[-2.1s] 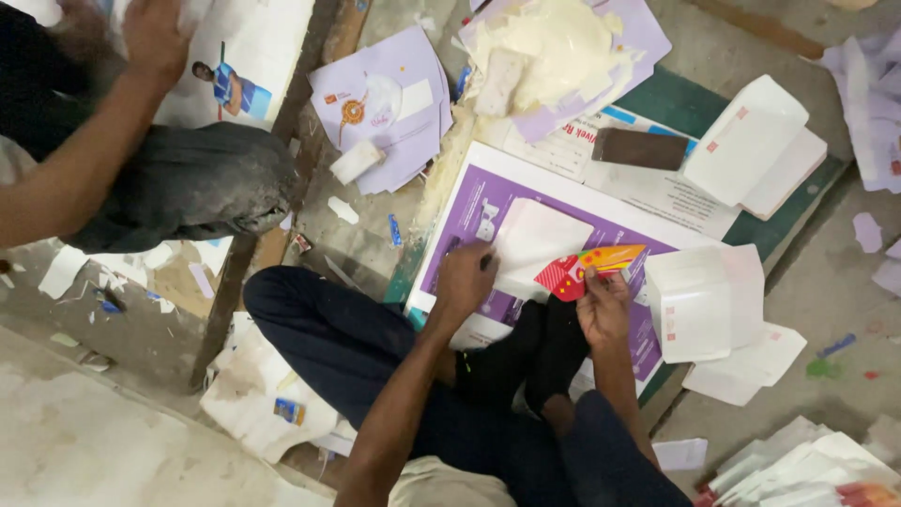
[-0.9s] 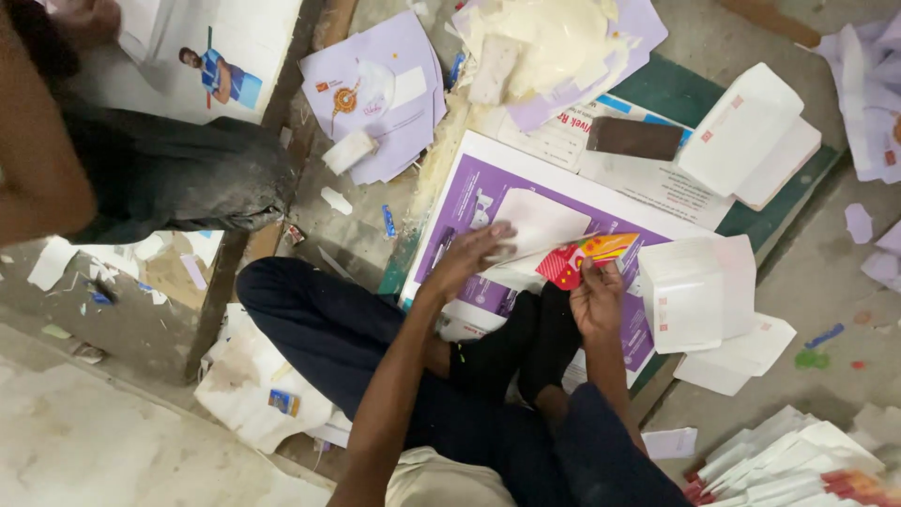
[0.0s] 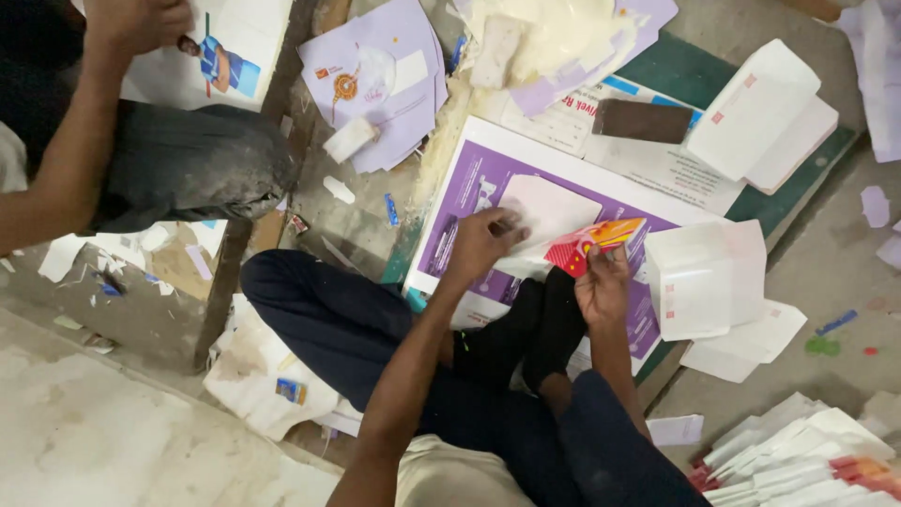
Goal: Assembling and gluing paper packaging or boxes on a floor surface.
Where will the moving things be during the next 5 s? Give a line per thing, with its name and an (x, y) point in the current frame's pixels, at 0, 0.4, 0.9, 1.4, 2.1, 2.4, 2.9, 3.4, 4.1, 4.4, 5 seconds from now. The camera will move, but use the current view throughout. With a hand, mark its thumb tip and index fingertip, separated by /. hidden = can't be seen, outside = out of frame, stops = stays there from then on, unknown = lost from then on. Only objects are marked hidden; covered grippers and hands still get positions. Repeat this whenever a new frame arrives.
left hand: (519, 236)/(510, 222) (523, 227)/(514, 213) (555, 280)/(557, 258) (532, 224)/(524, 214) (528, 230)/(523, 216) (522, 233)/(521, 222) (518, 246)/(511, 231) (534, 236)/(524, 219) (528, 241)/(516, 227) (521, 246)/(511, 231) (531, 238)/(523, 224)
right hand: (594, 252)/(607, 227) (589, 252)/(605, 227) (627, 233)/(614, 226) (610, 256)/(615, 234) (602, 250)/(612, 228) (603, 249)/(610, 231) (600, 254)/(610, 233) stops

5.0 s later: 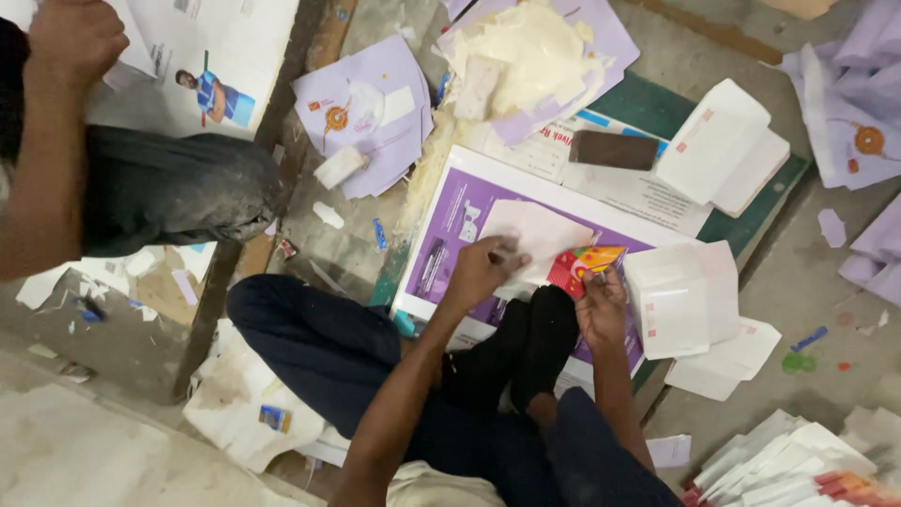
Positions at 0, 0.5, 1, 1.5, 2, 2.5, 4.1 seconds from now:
left hand: (515, 257)/(507, 244) (550, 273)/(545, 248) (518, 260)/(513, 245) (535, 255)/(530, 235) (519, 256)/(512, 248) (557, 268)/(556, 253) unknown
right hand: (587, 274)/(596, 256) (580, 272)/(595, 250) (590, 274)/(598, 253) (593, 264)/(599, 255) (593, 266)/(606, 250) (600, 261)/(603, 246) (592, 263)/(603, 252)

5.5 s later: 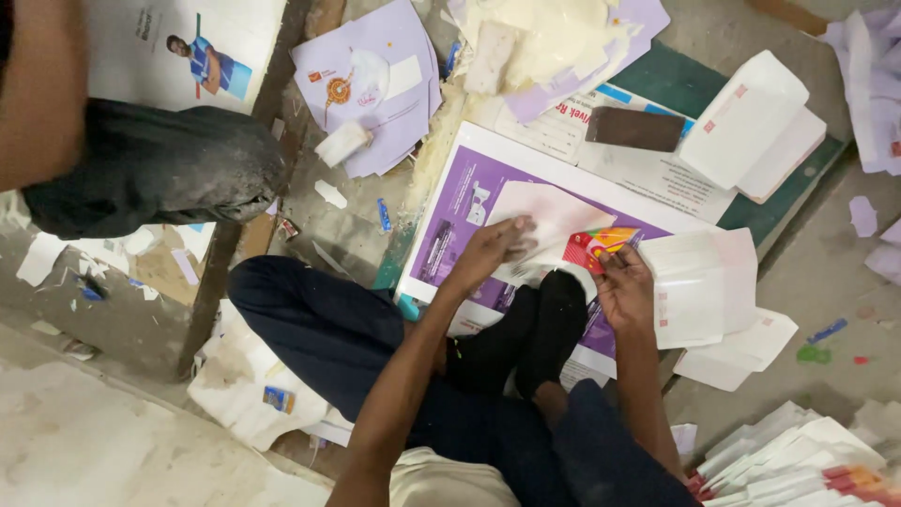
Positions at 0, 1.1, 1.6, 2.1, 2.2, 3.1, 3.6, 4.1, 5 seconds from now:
left hand: (534, 241)/(530, 229) (542, 240)/(538, 234) (524, 256)/(515, 245) (532, 246)/(533, 231) (529, 255)/(521, 249) (537, 248)/(525, 234) (536, 251)/(527, 237) (563, 246)/(566, 235) (568, 255)/(563, 232)
right hand: (604, 257)/(610, 242) (608, 260)/(616, 240) (610, 258)/(618, 242) (607, 257)/(616, 242) (609, 257)/(617, 243) (608, 261)/(615, 246) (613, 261)/(616, 248) (625, 253)/(622, 241) (610, 266)/(618, 248)

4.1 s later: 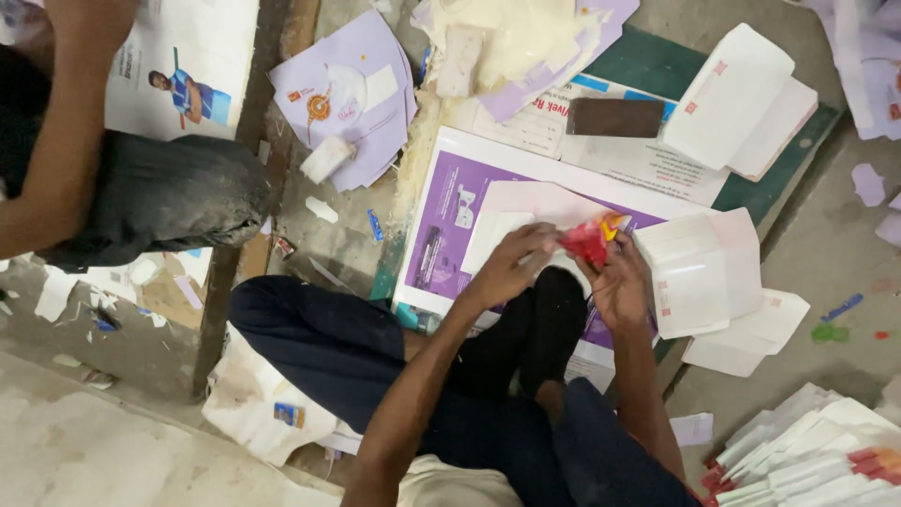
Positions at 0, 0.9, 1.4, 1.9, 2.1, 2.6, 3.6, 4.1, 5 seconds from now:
left hand: (546, 238)/(550, 226) (552, 246)/(547, 224) (523, 260)/(512, 243) (536, 248)/(531, 235) (522, 254)/(518, 245) (529, 246)/(526, 232) (529, 255)/(520, 235) (540, 239)/(534, 224) (542, 249)/(537, 239)
right hand: (613, 239)/(609, 227) (600, 253)/(607, 234) (600, 253)/(610, 235) (600, 250)/(610, 232) (600, 252)/(611, 236) (600, 250)/(610, 231) (598, 255)/(613, 236) (600, 256)/(612, 235) (543, 231)/(560, 216)

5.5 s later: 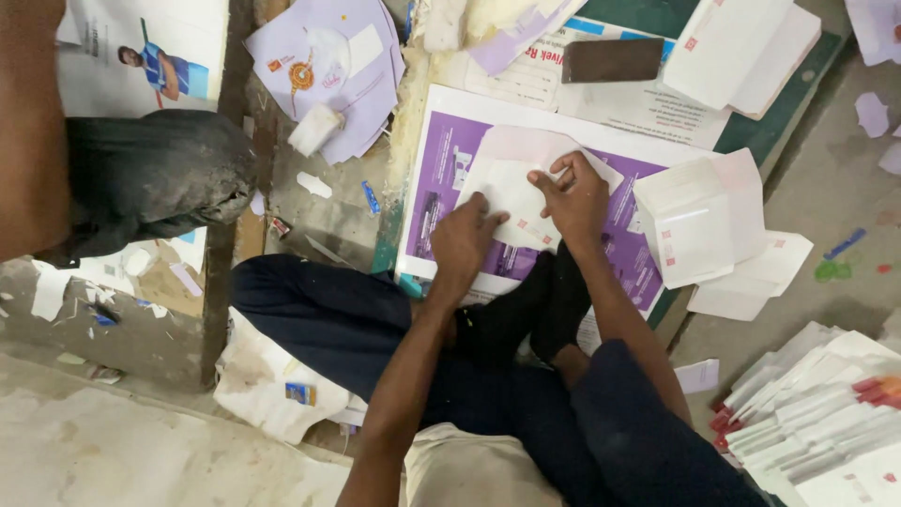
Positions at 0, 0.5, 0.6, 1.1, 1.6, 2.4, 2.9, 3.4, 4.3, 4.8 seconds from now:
stack of white paper blanks with red-orange print: (532, 186) (527, 177) (528, 193) (547, 180) (524, 183) (551, 182) (521, 184) (516, 189) (524, 190) (523, 191)
left hand: (507, 221)/(482, 222) (477, 208)/(460, 203) (485, 212)/(469, 205) (550, 214)/(547, 189) (508, 231)/(505, 198) (513, 234)/(506, 228) (483, 221)/(473, 193) (448, 230)/(436, 202) (486, 200)/(489, 179) (486, 201)/(488, 184)
right hand: (532, 176)/(553, 175) (509, 206)/(529, 170) (507, 216)/(535, 162) (544, 208)/(556, 162) (514, 224)/(550, 154) (514, 218)/(533, 163) (512, 233)/(535, 168) (506, 236)/(536, 167) (509, 227)/(510, 179) (508, 230)/(486, 194)

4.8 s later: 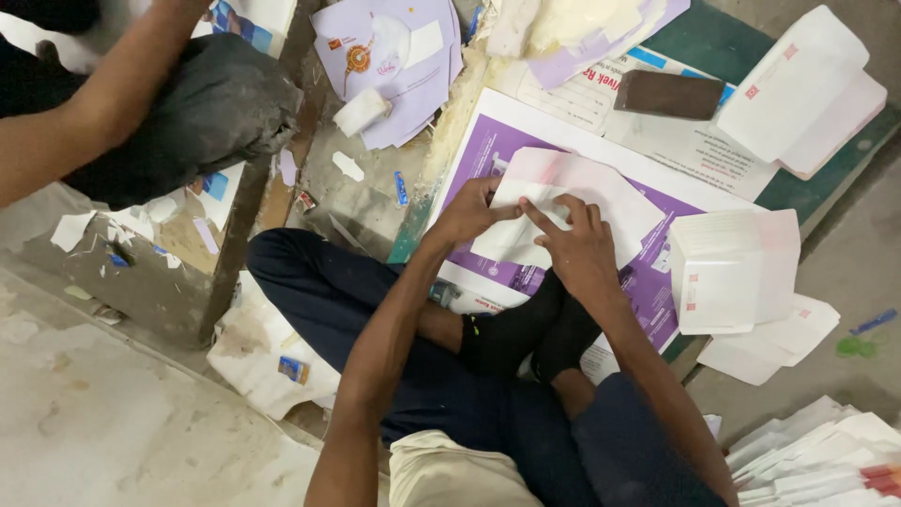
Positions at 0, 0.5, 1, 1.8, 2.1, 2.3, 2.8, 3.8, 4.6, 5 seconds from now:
stack of white paper blanks with pink flaps: (734, 270) (734, 270) (734, 270) (749, 269) (746, 275) (729, 294) (645, 282) (611, 235) stops
left hand: (522, 212)/(526, 196) (518, 205)/(515, 185) (520, 207)/(501, 167) (702, 299)/(683, 259) (707, 279)/(693, 273) (678, 291)/(685, 274) (588, 284)/(564, 283) (548, 289)/(535, 291) (581, 310)/(541, 249) (580, 292)/(528, 265)
right hand: (538, 244)/(524, 204) (537, 244)/(529, 199) (538, 243)/(543, 206) (712, 306)/(740, 283) (727, 304)/(761, 286) (755, 312)/(785, 286) (656, 301)/(657, 290) (650, 248)/(657, 224) stops

